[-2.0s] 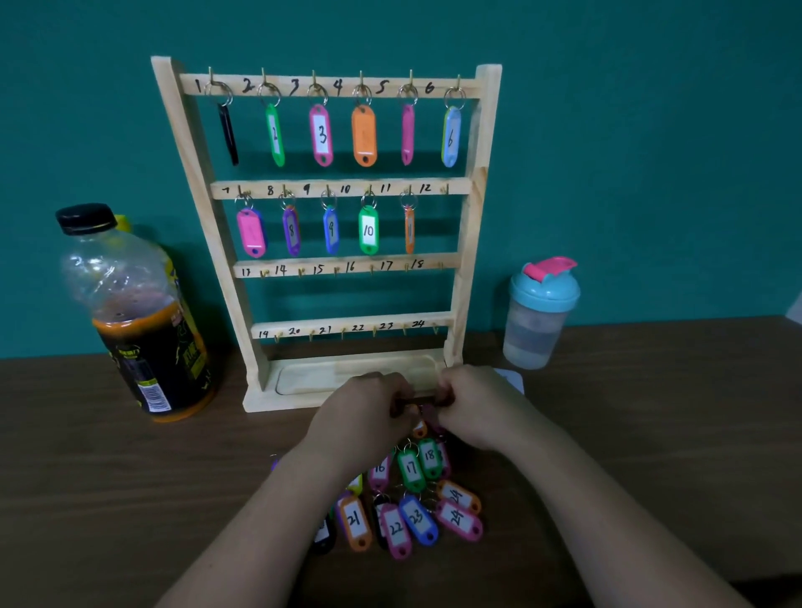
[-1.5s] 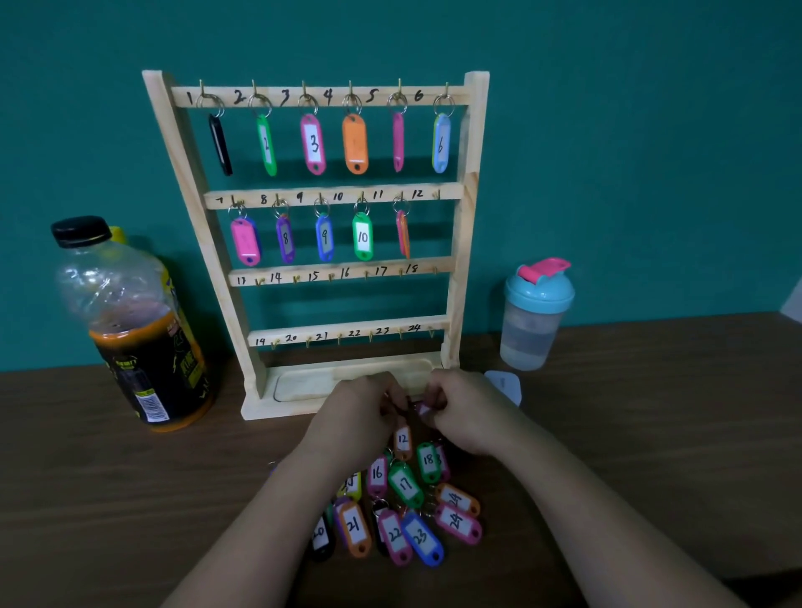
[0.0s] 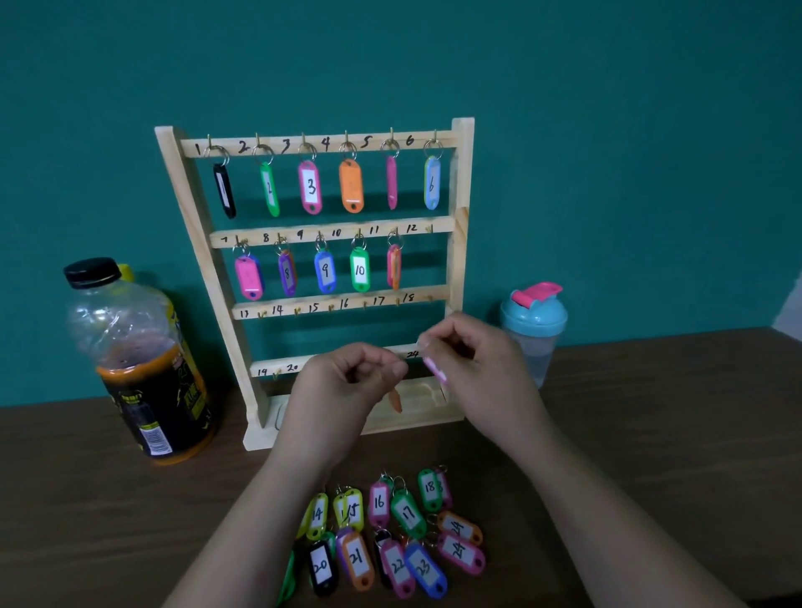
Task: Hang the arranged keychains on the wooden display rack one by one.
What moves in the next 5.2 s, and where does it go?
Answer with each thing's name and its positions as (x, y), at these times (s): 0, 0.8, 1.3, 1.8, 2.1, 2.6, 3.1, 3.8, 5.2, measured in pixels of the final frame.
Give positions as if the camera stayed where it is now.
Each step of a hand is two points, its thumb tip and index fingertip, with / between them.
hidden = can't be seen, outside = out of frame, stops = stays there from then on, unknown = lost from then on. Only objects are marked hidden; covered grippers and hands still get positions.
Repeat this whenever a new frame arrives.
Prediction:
pink key tag 12: (435, 370) (443, 263) (422, 264) stops
orange key tag 12: (395, 400) (385, 401) (388, 397) (377, 390) (430, 279) (426, 255) (428, 265) stops
purple key tag 13: (274, 518) (274, 518) (274, 518) (274, 518) (274, 518) (274, 518) (274, 518) (268, 529) (256, 507)
left hand: (400, 367)/(400, 371) (386, 366)/(386, 365) (386, 366)/(384, 357) (377, 358)/(372, 345) (366, 358)/(366, 353) (333, 390)/(336, 391) (294, 446)/(294, 441) (284, 496)/(278, 487) (262, 473)/(253, 474)
right hand: (425, 340)/(423, 350) (442, 228)/(440, 247) (398, 343)/(396, 350) (391, 363)/(386, 371) (444, 250)/(436, 273) (442, 235)/(440, 262) (402, 352)/(412, 381) (286, 500)/(289, 483) (281, 486)/(287, 482)

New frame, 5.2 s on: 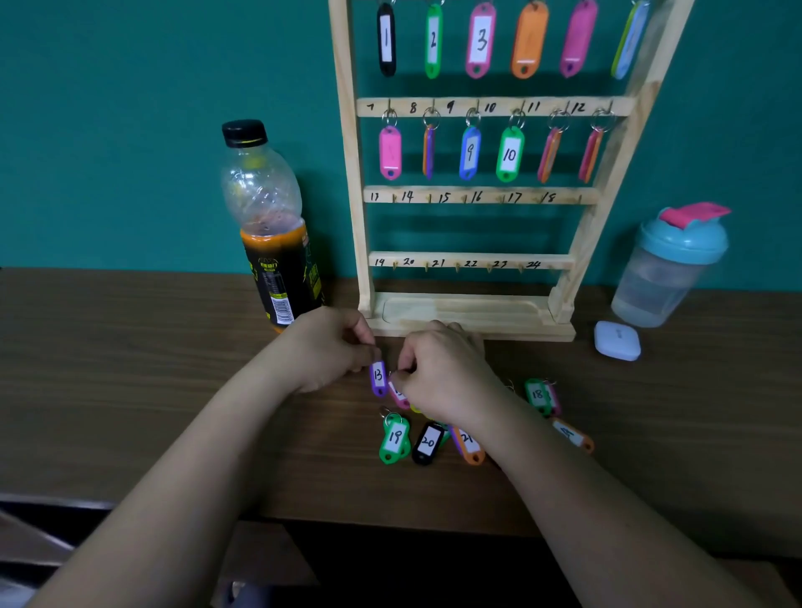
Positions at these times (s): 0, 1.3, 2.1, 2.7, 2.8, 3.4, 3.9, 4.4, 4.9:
purple key tag 13: (378, 377) (363, 239) (402, 222) (396, 228) stops
pink key tag 13: (397, 392) (399, 375) (410, 323) (425, 314) (429, 308) (446, 288) (415, 414) (420, 417) (429, 376)
left hand: (376, 353)/(369, 353) (356, 210)/(362, 211) (390, 182)/(397, 179) (374, 207)/(378, 200) (388, 225)/(387, 225) (428, 264)/(439, 277) (412, 322)/(419, 321) (424, 419)/(421, 389) (428, 378)/(415, 366)
right hand: (394, 367)/(398, 366) (384, 337)/(387, 344) (410, 302)/(406, 279) (430, 284)/(429, 265) (434, 276)/(435, 258) (452, 253)/(459, 243) (464, 296)/(459, 295) (439, 336)/(432, 336) (438, 317)/(438, 333)

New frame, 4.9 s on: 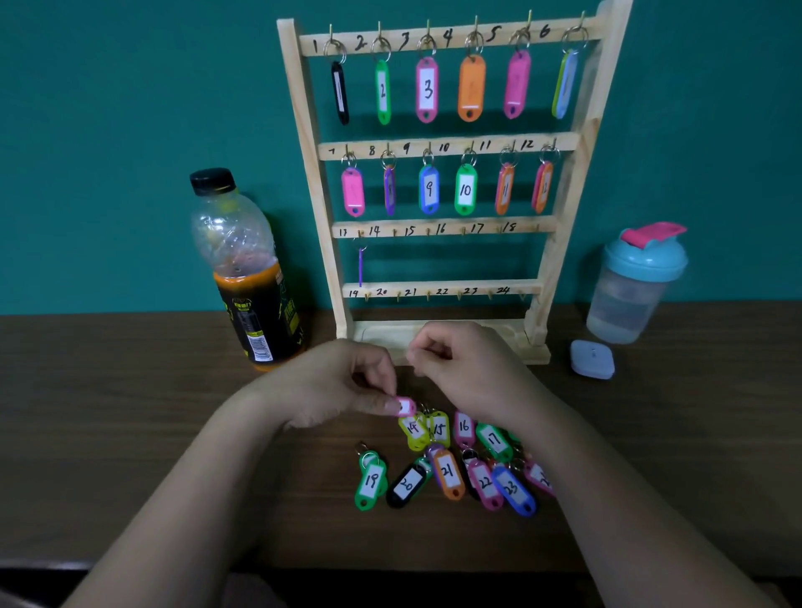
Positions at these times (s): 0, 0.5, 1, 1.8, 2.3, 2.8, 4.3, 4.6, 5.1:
pink key tag 13: (403, 407) (400, 332) (402, 330) (358, 257) (355, 265) (363, 262) stops
yellow key tag 14: (414, 429) (414, 429) (414, 429) (414, 429) (414, 429) (414, 429) (397, 376) (405, 351) (389, 302)
yellow key tag 14: (413, 441) (413, 441) (413, 441) (413, 441) (413, 441) (413, 441) (405, 426) (408, 393) (403, 274)
left hand: (402, 411)/(390, 398) (398, 342)/(386, 336) (391, 311)/(400, 326) (346, 240)/(347, 245) (349, 249)/(354, 252) (381, 337)/(378, 336) (385, 359)/(369, 360) (394, 344)/(380, 337) (387, 265)/(387, 263)
right hand: (410, 348)/(412, 363) (409, 322)/(406, 343) (404, 314)/(396, 305) (369, 240)/(366, 235) (373, 243)/(369, 248) (427, 326)/(422, 328) (409, 394)/(424, 397) (411, 365)/(422, 366) (409, 250)/(415, 253)

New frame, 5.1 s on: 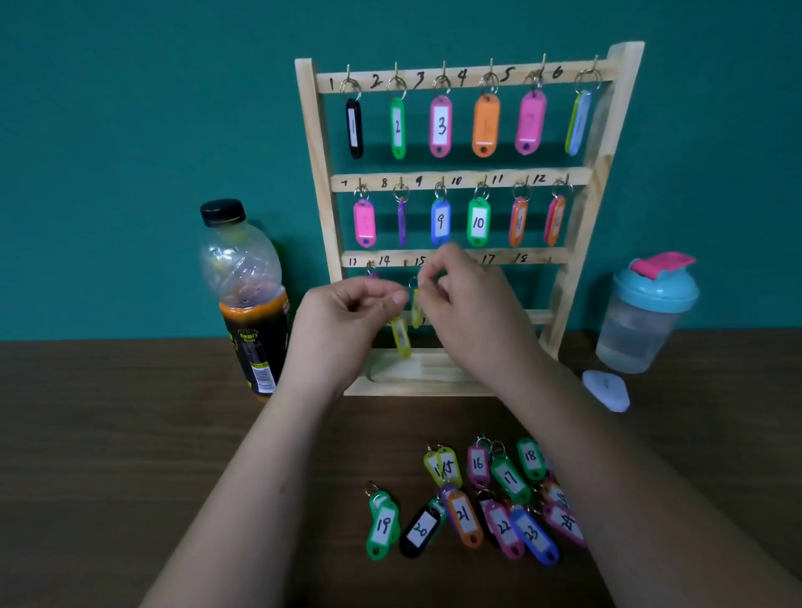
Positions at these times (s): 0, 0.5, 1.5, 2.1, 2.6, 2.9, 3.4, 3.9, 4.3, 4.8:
yellow key tag 14: (400, 335) (389, 316) (400, 290) (403, 286) (400, 291) (409, 295) stops
yellow key tag 14: (416, 307) (400, 294) (405, 290) hidden hidden hidden hidden hidden hidden hidden
yellow key tag 15: (435, 468) (435, 468) (435, 468) (435, 468) (435, 468) (435, 468) (435, 468) (435, 468) (424, 462) (412, 454)
left hand: (398, 297)/(399, 294) (392, 265)/(396, 275) (393, 262)/(394, 251) (387, 250)/(392, 247) (386, 261)/(401, 256) (394, 263)/(407, 257) (413, 315)/(408, 302) (433, 437)/(421, 426) (423, 440)/(428, 430) (406, 425)/(418, 425)
right hand: (421, 282)/(427, 285) (404, 260)/(419, 257) (411, 270)/(405, 286) (413, 260)/(404, 276) (409, 268)/(410, 284) (425, 288)/(425, 287) (453, 404)/(453, 406) (430, 447)/(439, 437) (438, 440)/(431, 427) (449, 429)/(438, 424)

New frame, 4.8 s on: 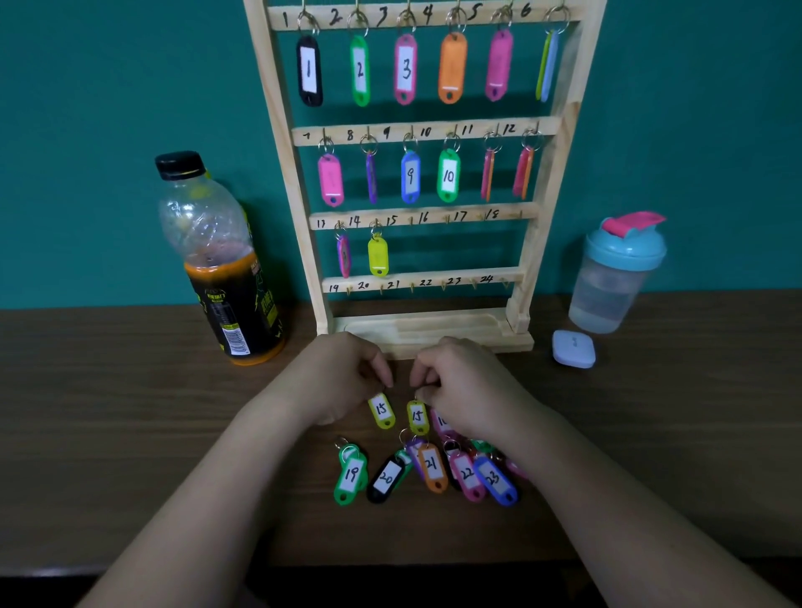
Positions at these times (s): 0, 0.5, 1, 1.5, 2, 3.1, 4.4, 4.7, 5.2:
yellow key tag 15: (382, 410) (382, 412) (383, 408) (392, 331) (409, 239) hidden (414, 249) stops
yellow key tag 15: (417, 416) (418, 425) (424, 427) (421, 341) (446, 298) (456, 283) (416, 251) stops
left hand: (377, 384)/(389, 383) (380, 385)/(389, 385) (383, 378)/(389, 375) (393, 309)/(395, 300) (398, 209)/(404, 201) (434, 256)/(437, 262) (424, 285)/(421, 289) (440, 379)/(434, 375) (437, 395)/(438, 396)
right hand: (419, 387)/(409, 382) (398, 393)/(409, 388) (411, 397)/(405, 401) (428, 321)/(421, 312) (450, 262)/(449, 254) (452, 249)/(456, 239) (448, 370)/(450, 366) (441, 385)/(447, 382) (450, 380)/(448, 385)

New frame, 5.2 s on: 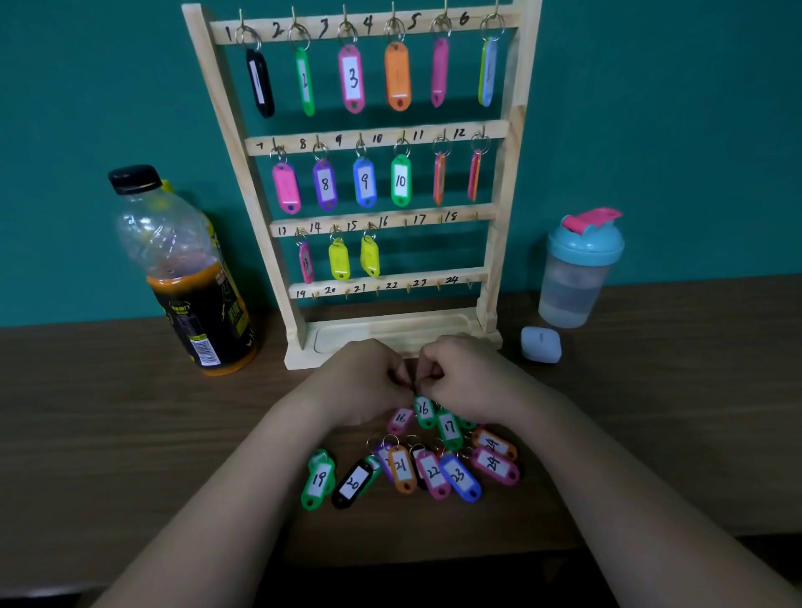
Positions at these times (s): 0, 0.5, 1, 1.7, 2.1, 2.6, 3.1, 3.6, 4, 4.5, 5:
pink key tag 16: (400, 420) (391, 424) (397, 407) (392, 273) (399, 263) (406, 245) (411, 256) stops
green key tag 16: (425, 410) (426, 398) (417, 349) (405, 246) (408, 245) hidden hidden hidden hidden hidden hidden
green key tag 17: (449, 429) (449, 429) (449, 429) (449, 429) (449, 429) (449, 429) (449, 429) (449, 429) (449, 429) (449, 427) (415, 380)
left hand: (406, 396)/(408, 397) (413, 410)/(418, 403) (410, 385)/(408, 381) (379, 251)/(385, 255) (384, 241)/(388, 243) (395, 216)/(400, 220) (391, 226)/(394, 228) (414, 308)/(409, 316) (449, 395)/(433, 394) (441, 401)/(440, 402) (413, 351)/(411, 356)
right hand: (419, 381)/(417, 386) (419, 364)/(420, 372) (423, 329)/(421, 335) (417, 213)/(415, 226) (420, 224)/(420, 229) (411, 241)/(415, 281) (414, 249)/(417, 287) (440, 325)/(438, 336) (449, 376)/(452, 380) (452, 389)/(446, 391) (443, 395)/(439, 391)

